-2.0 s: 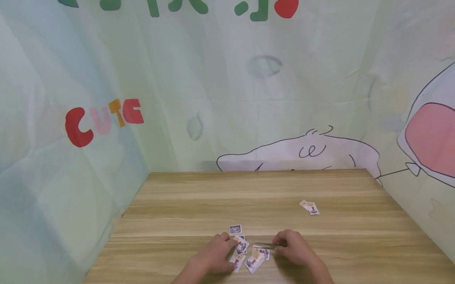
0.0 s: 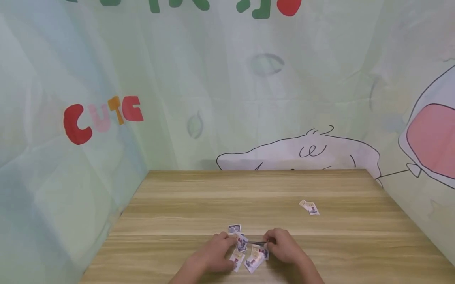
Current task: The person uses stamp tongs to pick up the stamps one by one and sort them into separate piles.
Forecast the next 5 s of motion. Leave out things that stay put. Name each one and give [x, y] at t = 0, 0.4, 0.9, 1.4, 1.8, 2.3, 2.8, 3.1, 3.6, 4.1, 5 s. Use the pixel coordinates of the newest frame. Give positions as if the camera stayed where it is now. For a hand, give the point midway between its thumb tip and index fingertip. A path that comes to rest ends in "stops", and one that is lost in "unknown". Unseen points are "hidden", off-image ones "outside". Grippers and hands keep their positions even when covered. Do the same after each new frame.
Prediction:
metal stamp tongs: [256, 243] [258, 241] [263, 239] [271, 236] [277, 236] [285, 234] [294, 232] [301, 231] [316, 231] [325, 229] [336, 222]
peach illustrated stamp: [240, 239] [241, 238] [247, 234] [253, 231] [260, 229] [268, 226] [277, 224] [285, 222] [299, 220] [308, 218] [320, 210]
right hand: [256, 243] [256, 241] [262, 240] [269, 238] [274, 238] [283, 237] [291, 235] [299, 236] [312, 234] [322, 232] [333, 225]

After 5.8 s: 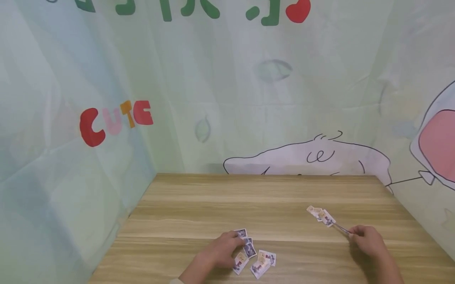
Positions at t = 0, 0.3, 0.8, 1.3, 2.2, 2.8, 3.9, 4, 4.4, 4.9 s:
metal stamp tongs: [342, 229] [342, 229] [346, 229] [342, 231] [321, 232] [307, 234] [283, 242] [281, 244] [276, 247] [268, 253]
right hand: [339, 232] [339, 232] [344, 234] [338, 234] [318, 235] [305, 237] [282, 244] [280, 244] [275, 247] [268, 252]

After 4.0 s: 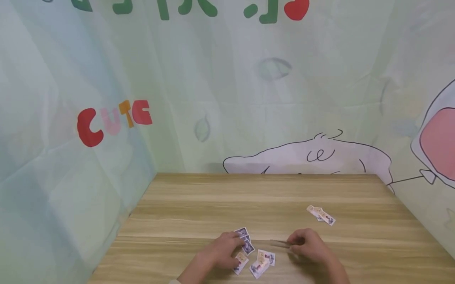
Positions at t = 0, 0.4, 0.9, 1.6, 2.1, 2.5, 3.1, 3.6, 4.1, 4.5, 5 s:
metal stamp tongs: [280, 244] [275, 247] [267, 253] [263, 249] [263, 246] [262, 246] [266, 243] [270, 236] [269, 228] [264, 221] [258, 215]
small dark blue stamp: [248, 247] [248, 247] [248, 247] [246, 246] [247, 246] [247, 245] [250, 239] [254, 232] [253, 223] [248, 218] [244, 210]
right hand: [280, 244] [274, 247] [267, 252] [262, 249] [260, 246] [261, 245] [265, 243] [268, 237] [268, 228] [262, 221] [256, 214]

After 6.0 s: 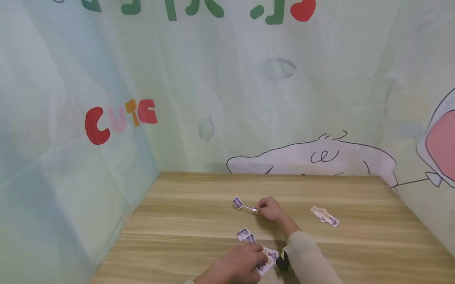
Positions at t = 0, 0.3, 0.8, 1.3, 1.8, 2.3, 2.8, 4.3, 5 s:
metal stamp tongs: [250, 208] [250, 208] [250, 209] [251, 211] [251, 214] [251, 219] [252, 224] [271, 239] [280, 252]
right hand: [248, 209] [248, 209] [248, 211] [249, 212] [251, 214] [250, 218] [251, 223] [271, 240] [280, 251]

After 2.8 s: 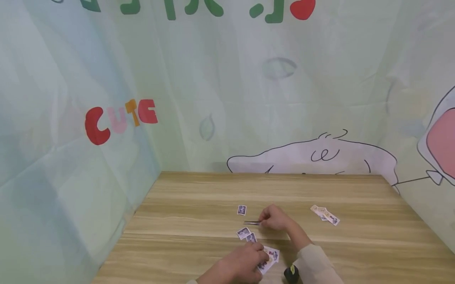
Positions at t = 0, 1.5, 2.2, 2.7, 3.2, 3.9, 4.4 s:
metal stamp tongs: [252, 223] [271, 238] [280, 251] [282, 254] [279, 257] [278, 258] [283, 256]
right hand: [252, 222] [271, 239] [281, 250] [281, 253] [279, 255] [278, 256] [284, 254]

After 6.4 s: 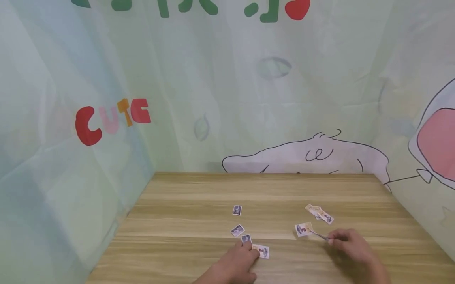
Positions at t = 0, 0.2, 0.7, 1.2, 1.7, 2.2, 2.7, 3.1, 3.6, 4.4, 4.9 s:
metal stamp tongs: [321, 236] [324, 234] [331, 227] [332, 224] [332, 224] [330, 225] [333, 228] [330, 231] [324, 241] [306, 251] [296, 254]
peach illustrated stamp: [304, 229] [307, 227] [315, 219] [316, 216] [317, 213] [315, 217] stops
right hand: [318, 239] [322, 236] [328, 231] [328, 228] [328, 228] [328, 230] [332, 233] [330, 237] [324, 245] [307, 254] [296, 256]

